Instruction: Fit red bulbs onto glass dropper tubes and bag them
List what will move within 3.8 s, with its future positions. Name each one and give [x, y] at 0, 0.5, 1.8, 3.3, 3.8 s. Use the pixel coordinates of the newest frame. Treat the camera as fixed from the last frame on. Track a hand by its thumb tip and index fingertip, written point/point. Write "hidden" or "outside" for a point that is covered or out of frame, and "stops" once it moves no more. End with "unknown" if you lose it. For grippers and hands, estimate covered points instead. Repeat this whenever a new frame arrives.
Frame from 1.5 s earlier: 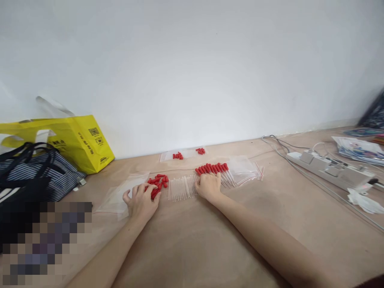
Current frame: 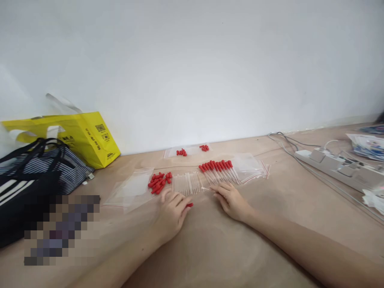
red rubber bulb: [190, 206] [188, 206] [189, 209] [225, 171] hidden
clear glass dropper tube: [209, 190] [201, 203] [204, 206] hidden hidden
left hand: [187, 205]/[192, 202] [190, 206]/[192, 206] [193, 212]/[193, 210] [174, 193]/[175, 188] [165, 186]/[164, 182]
right hand: [217, 194]/[210, 192] [208, 204]/[201, 203] [205, 206]/[201, 209] [221, 172]/[221, 174] [213, 173]/[216, 176]

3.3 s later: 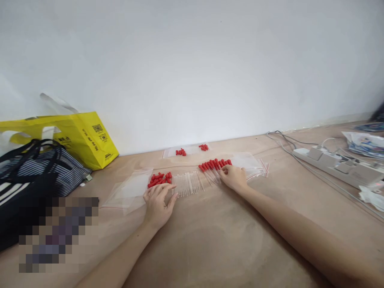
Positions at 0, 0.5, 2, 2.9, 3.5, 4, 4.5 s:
red rubber bulb: hidden [161, 188] [191, 207] [188, 208] [190, 215] [189, 211] [212, 168]
clear glass dropper tube: hidden hidden [218, 188] [202, 206] [203, 212] [202, 208] [218, 176]
left hand: [175, 193]/[176, 188] [165, 186]/[164, 182] [191, 208]/[193, 206] [190, 207]/[192, 209] [194, 214]/[195, 217] [192, 212]/[193, 213] [180, 201]/[176, 188]
right hand: [221, 171]/[221, 173] [213, 173]/[216, 176] [221, 192]/[215, 190] [209, 207]/[202, 210] [206, 211]/[202, 215] [204, 209]/[200, 210] [218, 180]/[217, 179]

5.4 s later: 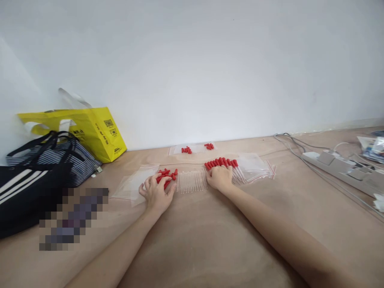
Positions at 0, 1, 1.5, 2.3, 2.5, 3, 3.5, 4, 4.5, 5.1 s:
red rubber bulb: hidden hidden [160, 168] [188, 199] [190, 196] [192, 196] [191, 200] [194, 205] stops
clear glass dropper tube: hidden [215, 190] [215, 186] [210, 193] [208, 194] [205, 195] [204, 199] [206, 202] stops
left hand: [173, 184]/[171, 181] [161, 169]/[160, 171] [163, 169]/[163, 171] [190, 199]/[190, 200] [190, 198]/[191, 199] [192, 197]/[195, 197] [194, 200]/[195, 202] [197, 205]/[198, 207] stops
right hand: [209, 173]/[212, 177] [224, 190]/[222, 194] [222, 190]/[215, 190] [216, 194]/[209, 192] [212, 194]/[207, 195] [209, 198]/[204, 197] [212, 199]/[205, 202] [214, 203]/[206, 204] [209, 201]/[204, 204] [209, 202]/[203, 205]

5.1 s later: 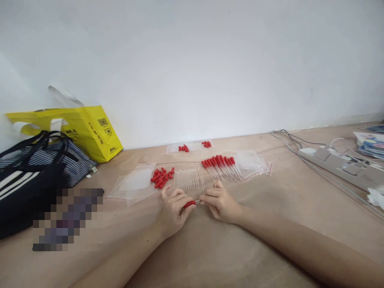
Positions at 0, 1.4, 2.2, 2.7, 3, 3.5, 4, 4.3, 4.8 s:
red rubber bulb: [190, 204] [202, 164] stops
clear glass dropper tube: [203, 202] hidden hidden hidden [207, 176] stops
red rubber bulb: hidden hidden [155, 185] [178, 188] [191, 201] [187, 205] [192, 199] [192, 200] [193, 206]
clear glass dropper tube: hidden hidden hidden [203, 173] [217, 183] [211, 193] [204, 198] [204, 200] [204, 205]
left hand: [194, 204]/[194, 207] [168, 184]/[167, 180] [159, 183]/[156, 185] [175, 190]/[179, 187] [186, 203]/[195, 201] [189, 204]/[190, 203] [192, 199]/[194, 200] [193, 201]/[196, 200] [195, 205]/[197, 210]
right hand: [205, 201]/[200, 203] [205, 172]/[206, 172] [201, 175]/[204, 180] [206, 173]/[207, 178] [220, 185]/[214, 184] [215, 194]/[212, 195] [211, 200]/[205, 199] [210, 201]/[202, 200] [213, 203]/[206, 206]

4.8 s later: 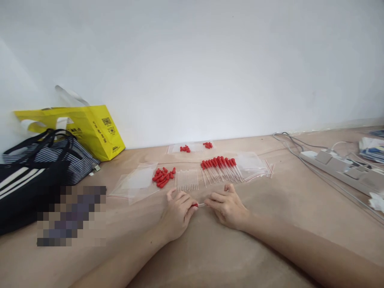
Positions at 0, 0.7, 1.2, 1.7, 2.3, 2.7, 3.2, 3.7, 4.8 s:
red rubber bulb: [194, 206] [189, 205] [188, 204] [206, 170] [200, 167] stops
clear glass dropper tube: [205, 205] [204, 202] [202, 204] hidden hidden hidden [205, 178] stops
red rubber bulb: hidden hidden hidden hidden [160, 183] [159, 184] [191, 202] [191, 198] [192, 208]
clear glass dropper tube: hidden hidden hidden hidden hidden hidden [211, 194] [205, 196] [204, 207]
left hand: [195, 205]/[197, 210] [196, 207]/[194, 206] [193, 207]/[192, 199] [164, 182]/[163, 181] [164, 183]/[163, 181] [164, 181]/[162, 183] [192, 202]/[195, 199] [192, 199]/[195, 199] [197, 208]/[197, 211]
right hand: [214, 203]/[207, 206] [203, 202]/[201, 205] [206, 203]/[204, 203] [208, 174]/[207, 173] [201, 175]/[202, 178] [201, 176]/[203, 179] [218, 196]/[211, 191] [211, 199]/[205, 198] [212, 205]/[207, 210]

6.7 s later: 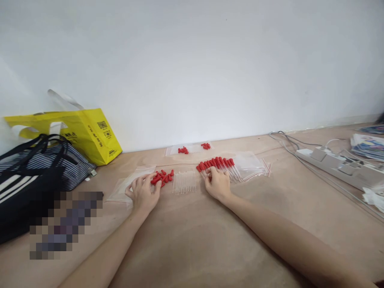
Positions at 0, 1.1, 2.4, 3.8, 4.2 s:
red rubber bulb: [208, 174] [199, 168] stops
red rubber bulb: hidden hidden [177, 223] [189, 207] [186, 208]
clear glass dropper tube: hidden hidden [200, 179] [207, 197] [207, 195]
pile of red rubber bulbs: [162, 178] [169, 180] [170, 187] stops
left hand: [158, 181]/[156, 175] [179, 179]/[180, 177] [163, 195]/[164, 185] [191, 209]/[191, 207] [190, 209]/[192, 205]
right hand: [209, 178]/[207, 175] [198, 181]/[201, 184] [201, 182]/[204, 184] [211, 200]/[213, 194] [211, 194]/[213, 195]

